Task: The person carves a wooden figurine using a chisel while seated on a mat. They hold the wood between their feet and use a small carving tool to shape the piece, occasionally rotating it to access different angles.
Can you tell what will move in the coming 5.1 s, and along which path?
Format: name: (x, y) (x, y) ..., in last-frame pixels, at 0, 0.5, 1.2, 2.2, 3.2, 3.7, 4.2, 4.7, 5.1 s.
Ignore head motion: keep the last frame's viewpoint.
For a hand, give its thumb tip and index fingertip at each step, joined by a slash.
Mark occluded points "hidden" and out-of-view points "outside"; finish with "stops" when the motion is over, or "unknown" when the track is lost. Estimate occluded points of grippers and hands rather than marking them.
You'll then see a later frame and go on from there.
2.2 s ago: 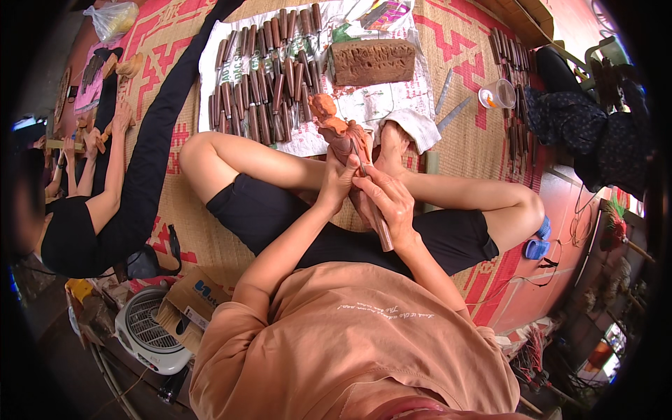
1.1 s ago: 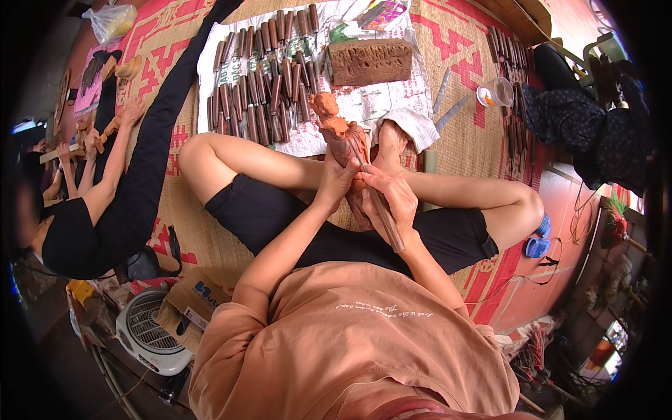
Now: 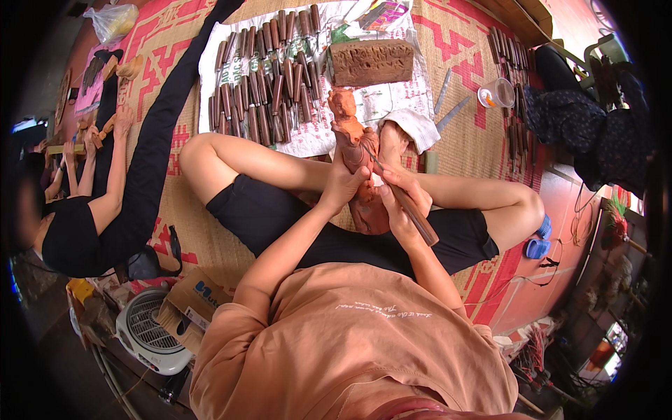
wooden-handled carving chisel: (402, 201) (389, 206) (379, 205) (408, 214) (387, 209) (404, 196) (382, 210) stops
right hand: (381, 186)/(387, 179) (373, 183)/(382, 179) (367, 183)/(372, 180) (392, 197)/(401, 192) (370, 182)/(378, 181) (386, 181)/(399, 170) (367, 197)/(371, 191) (366, 191)/(370, 187) (366, 190)/(370, 186)

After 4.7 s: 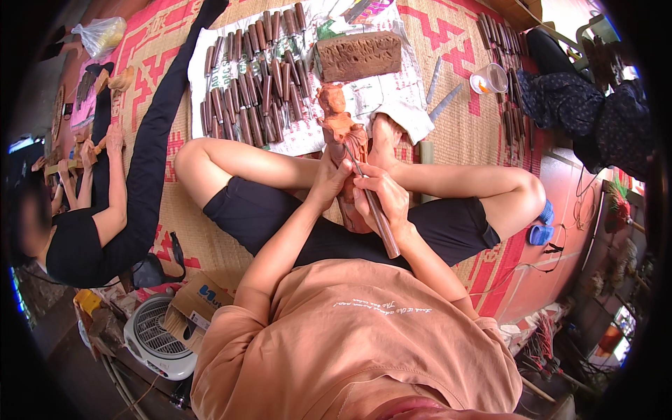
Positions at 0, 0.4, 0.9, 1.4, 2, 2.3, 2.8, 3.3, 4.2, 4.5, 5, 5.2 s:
wooden-handled carving chisel: (373, 203) (374, 204) (371, 203) (370, 202) (383, 199) (376, 200) (375, 204) (387, 196) (387, 197) (389, 208) (396, 193) (397, 190)
right hand: (359, 186)/(362, 181) (359, 184)/(362, 180) (356, 183)/(360, 181) (355, 180)/(359, 180) (368, 178)/(372, 173) (363, 189)/(360, 180) (361, 192)/(353, 183) (367, 181)/(362, 178) (371, 177)/(368, 168) (363, 195)/(358, 184) (378, 177)/(373, 167) (379, 175)/(372, 167)

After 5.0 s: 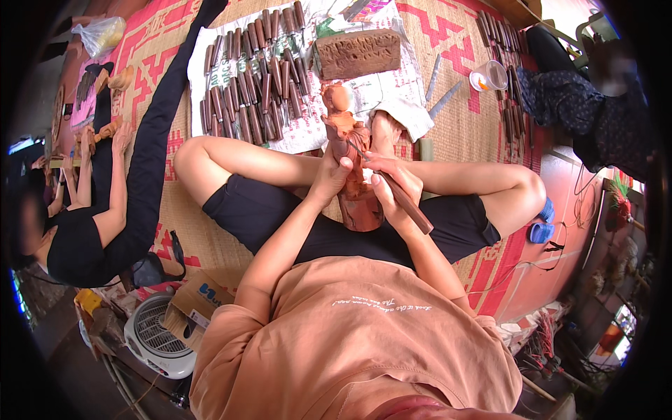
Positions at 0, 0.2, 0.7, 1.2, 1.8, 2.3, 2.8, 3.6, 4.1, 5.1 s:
wooden-handled carving chisel: (396, 190) (397, 187) (416, 162) (406, 180) (419, 170) (413, 179) (413, 175) (418, 176) (427, 163) (420, 167)
left hand: (347, 161)/(346, 137) (348, 161)/(347, 136) (349, 158)/(360, 141) (350, 160)/(356, 143) (354, 162)/(359, 139) (353, 161)/(356, 140) (353, 163)/(358, 138) (350, 162)/(360, 140) stops
right hand: (377, 174)/(372, 164) (378, 172)/(372, 164) (405, 155)/(401, 148) (384, 168)/(380, 165) (400, 157)/(398, 153) (389, 170)/(388, 164) (388, 165)/(387, 163) (394, 166)/(394, 163) (403, 152)/(402, 149) (395, 158)/(399, 152)

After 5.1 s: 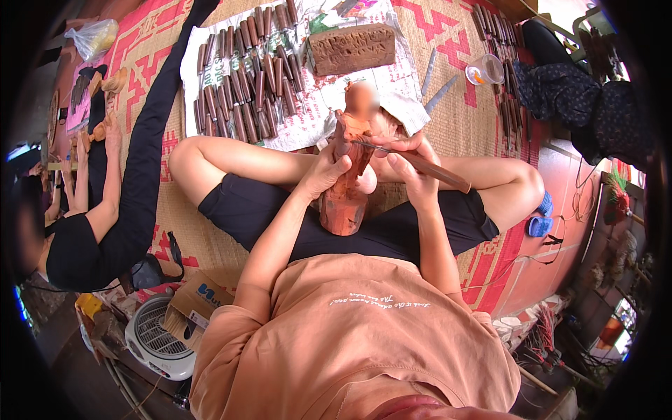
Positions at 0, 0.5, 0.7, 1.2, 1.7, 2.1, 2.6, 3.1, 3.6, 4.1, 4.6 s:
wooden-handled carving chisel: (417, 163) (422, 147) (419, 143) (419, 142) (400, 134) (445, 151) (415, 146) (415, 144) (403, 135) (437, 155) (414, 150)
right hand: (391, 154)/(394, 148) (407, 140)/(400, 133) (406, 137)/(396, 131) (406, 137)/(397, 131) (374, 130)/(379, 128) (422, 137)/(419, 138) (393, 138)/(391, 134) (390, 136)/(388, 133) (377, 133)/(381, 131) (410, 141)/(410, 139) (386, 141)/(387, 138)

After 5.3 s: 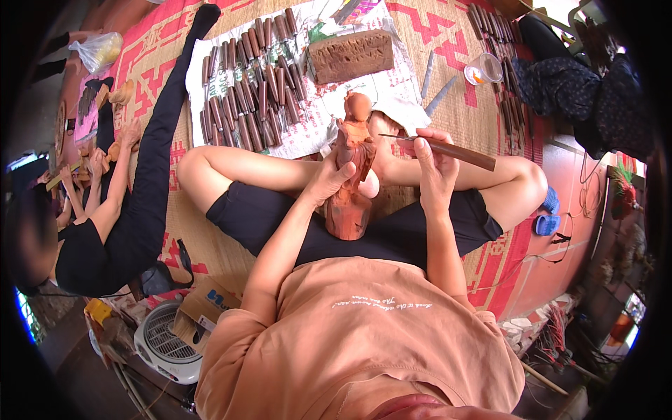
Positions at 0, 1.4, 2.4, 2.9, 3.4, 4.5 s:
wooden-handled carving chisel: (437, 146) (427, 138) (422, 149) (421, 152) (421, 152) (455, 141)
left hand: (352, 166)/(356, 144) (347, 149)/(363, 147) (347, 153)/(364, 157) (345, 151)/(364, 157) (348, 151)/(362, 148) (335, 148)/(352, 147)
right hand: (417, 140)/(417, 133) (408, 134)/(409, 131) (400, 141)/(406, 140) (398, 142)/(403, 141) (398, 141)/(402, 136) (446, 117)/(433, 101)

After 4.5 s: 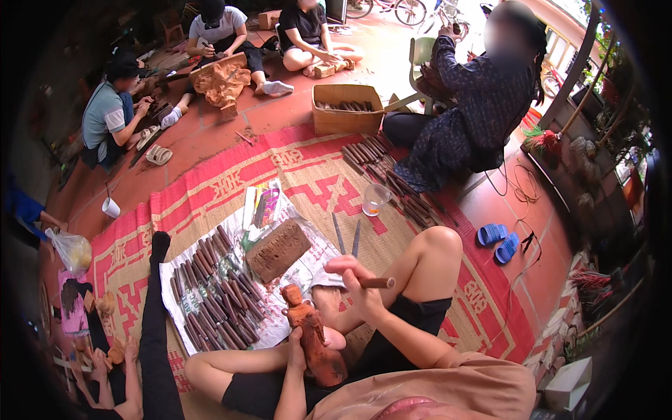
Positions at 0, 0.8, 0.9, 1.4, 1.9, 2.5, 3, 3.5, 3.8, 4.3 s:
wooden-handled carving chisel: (359, 283) (326, 300) (328, 293) (348, 309) (361, 324) (356, 322) (356, 318) (357, 332) stops
left hand: (298, 326)/(312, 319) (315, 332)/(316, 322) (319, 334)/(315, 321) (327, 332)/(320, 321) (331, 330)/(317, 314) stops
right hand: (343, 274)/(331, 269) outside outside/(334, 411) (381, 325)/(333, 311) (337, 324)/(342, 323) (332, 324)/(339, 322) (332, 320)/(338, 321) (331, 326)/(337, 331) stops

